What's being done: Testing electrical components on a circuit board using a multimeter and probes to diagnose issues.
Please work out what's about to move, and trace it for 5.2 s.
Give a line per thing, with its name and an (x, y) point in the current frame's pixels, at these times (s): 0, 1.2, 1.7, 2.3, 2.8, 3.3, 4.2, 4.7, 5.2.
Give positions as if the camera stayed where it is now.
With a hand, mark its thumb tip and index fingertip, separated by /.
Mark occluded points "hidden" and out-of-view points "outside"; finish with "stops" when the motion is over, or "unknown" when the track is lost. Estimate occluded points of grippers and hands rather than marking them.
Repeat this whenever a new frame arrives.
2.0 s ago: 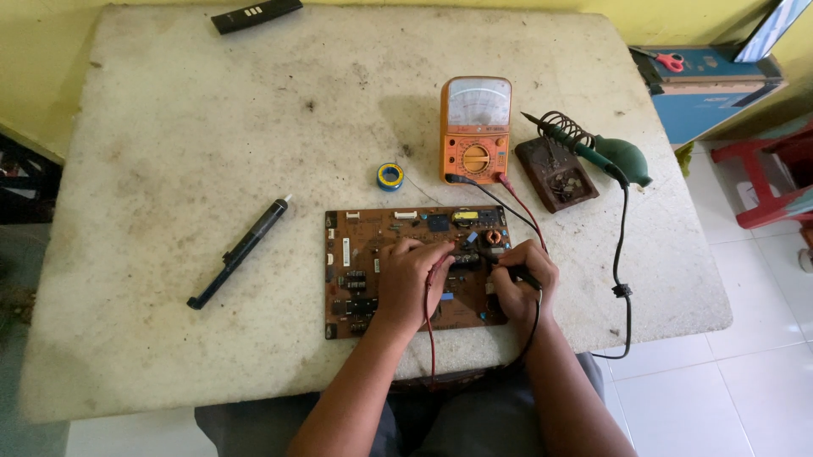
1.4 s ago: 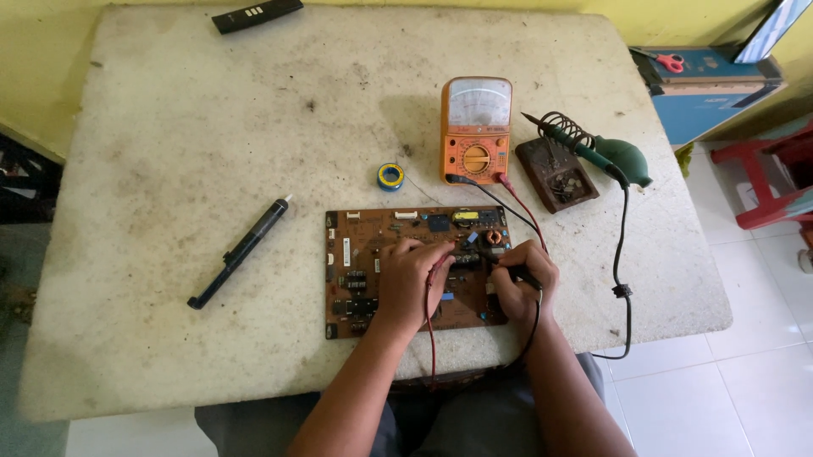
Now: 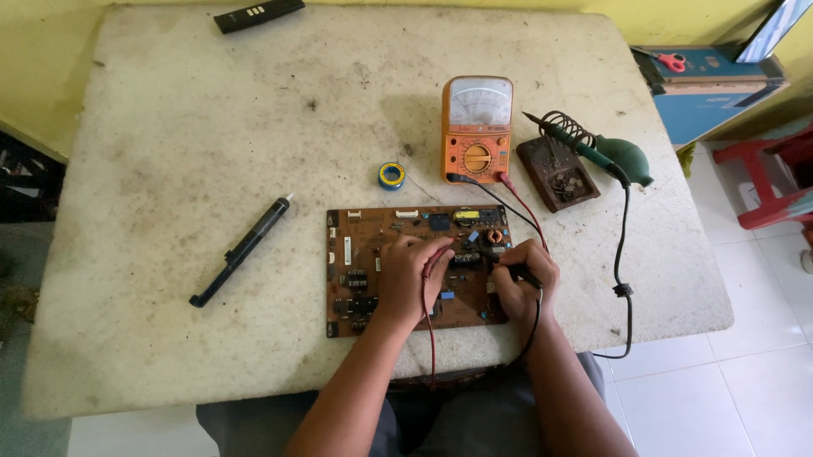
black multimeter probe: (509, 267) (512, 267) (512, 268) (512, 269) (548, 258) (542, 265) (536, 263) (514, 273) (515, 272)
right hand: (503, 265)/(504, 262) (503, 265)/(504, 260) (502, 264)/(504, 260) (504, 266)/(503, 263) (539, 259)/(543, 255) (536, 264)/(537, 265) (529, 265)/(531, 261) (504, 265)/(503, 263) (504, 264)/(502, 263)

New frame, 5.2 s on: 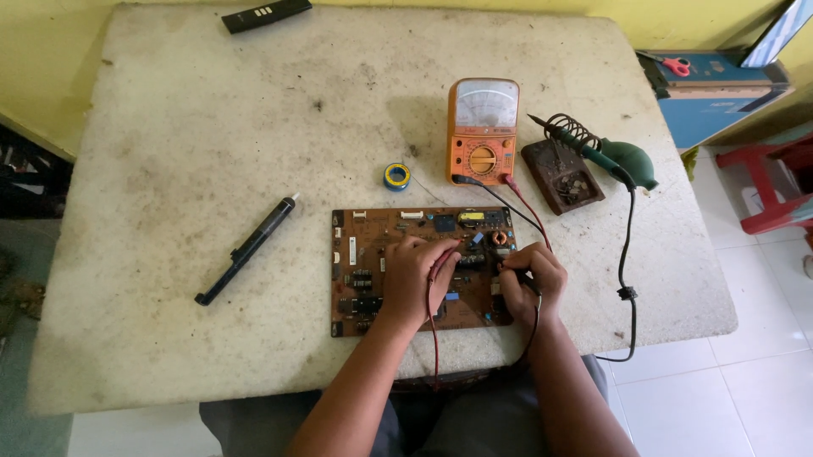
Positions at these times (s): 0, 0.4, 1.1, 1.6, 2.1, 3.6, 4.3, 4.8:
red multimeter probe: (446, 255) (446, 255) (446, 255) (472, 257) stops
left hand: (458, 255)/(458, 242) (457, 256)/(457, 243) (457, 254)/(460, 242) (485, 256)/(489, 247) stops

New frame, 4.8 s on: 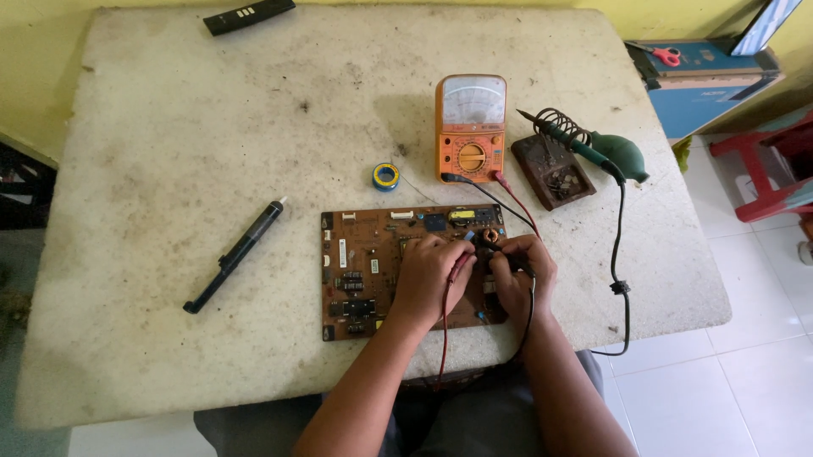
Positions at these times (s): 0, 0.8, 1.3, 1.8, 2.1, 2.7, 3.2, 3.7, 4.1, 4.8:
red multimeter probe: (461, 261) (461, 262) (461, 262) (460, 262) (461, 263) (458, 260) (460, 228) stops
black multimeter probe: (511, 259) (511, 260) (511, 262) (509, 277) (505, 285) (504, 281) stops
left hand: (472, 260)/(474, 250) (473, 259)/(474, 250) (472, 258)/(474, 250) (473, 260)/(473, 253) (473, 259)/(474, 252) (472, 254)/(475, 248) (476, 229)/(471, 228) stops
right hand: (501, 253)/(509, 253) (501, 255)/(507, 254) (501, 255)/(503, 255) (502, 269)/(501, 276) stops

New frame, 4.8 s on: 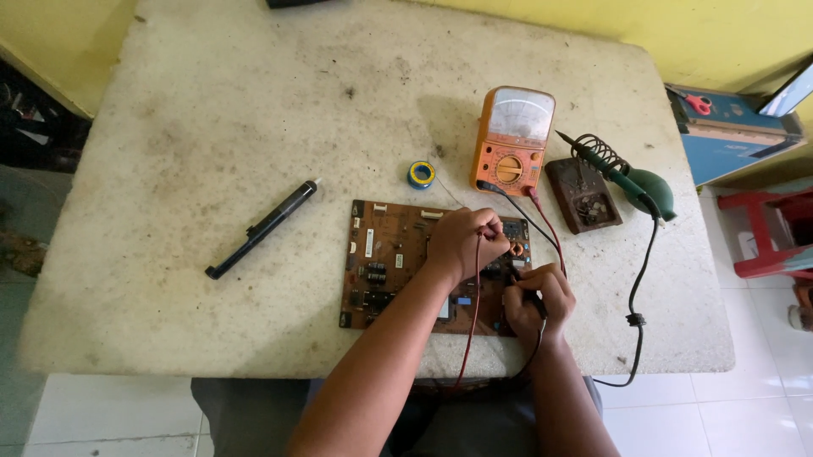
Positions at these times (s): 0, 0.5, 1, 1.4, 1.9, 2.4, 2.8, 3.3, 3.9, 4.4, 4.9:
red multimeter probe: (488, 232) (488, 233) (488, 233) (486, 238) (488, 248) (488, 248) (490, 250) stops
black multimeter probe: (528, 292) (525, 292) (525, 291) (528, 291) (560, 296) (567, 289) (565, 282) stops
left hand: (502, 238)/(497, 235) (504, 239)/(499, 237) (503, 239)/(497, 236) (502, 240)/(500, 240) (507, 256)/(500, 257) (507, 254)/(498, 256) (504, 254)/(499, 254) stops
right hand: (524, 282)/(520, 287) (524, 285)/(517, 287) (524, 285)/(519, 285) (525, 283)/(520, 285) (555, 295)/(561, 302) (561, 291)/(573, 293) (561, 288)/(568, 288) (565, 282)/(566, 280) stops

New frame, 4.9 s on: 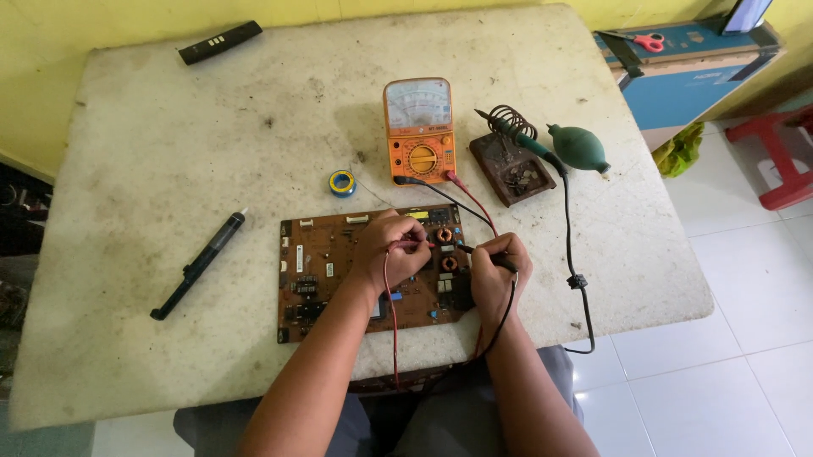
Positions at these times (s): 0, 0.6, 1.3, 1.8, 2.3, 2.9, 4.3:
red multimeter probe: (409, 244) (409, 243) (407, 244) (408, 244) (328, 263) (270, 306) (416, 350)
black multimeter probe: (485, 256) (484, 256) (483, 256) (481, 257) (504, 255) (504, 260) (502, 350)
left hand: (426, 245)/(420, 244) (426, 246)/(420, 243) (425, 246)/(419, 244) (426, 247)/(419, 246) (353, 255)/(354, 254) (271, 294)/(282, 297) (435, 346)/(431, 335)
right hand: (489, 255)/(486, 256) (484, 258)/(483, 258) (481, 257)/(482, 256) (480, 258)/(481, 257) (498, 251)/(505, 251) (517, 263)/(505, 255) (493, 344)/(496, 351)

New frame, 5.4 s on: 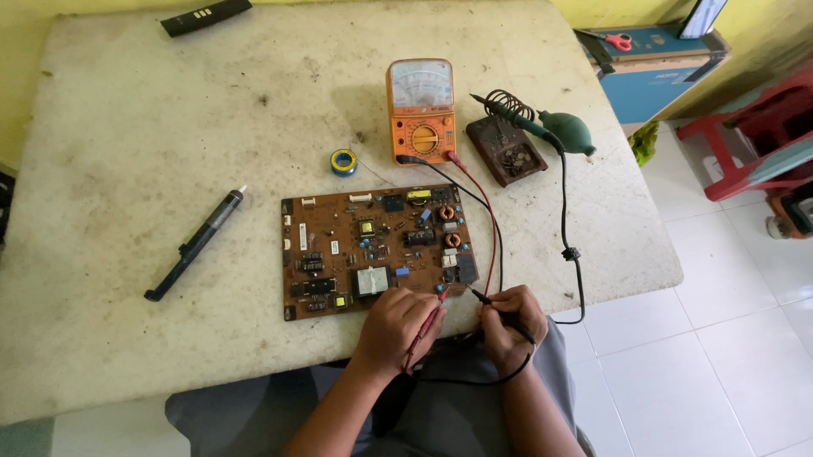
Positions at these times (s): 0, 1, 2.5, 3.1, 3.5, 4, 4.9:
black multimeter probe: (502, 314) (502, 314) (491, 315) (486, 313) (492, 310) (483, 309) (481, 308)
right hand: (491, 311)/(496, 316) (494, 309)/(495, 314) (479, 307)/(480, 309) (474, 305)/(475, 307) (481, 304)/(484, 306) (472, 301)/(473, 303) (471, 302)/(474, 302)

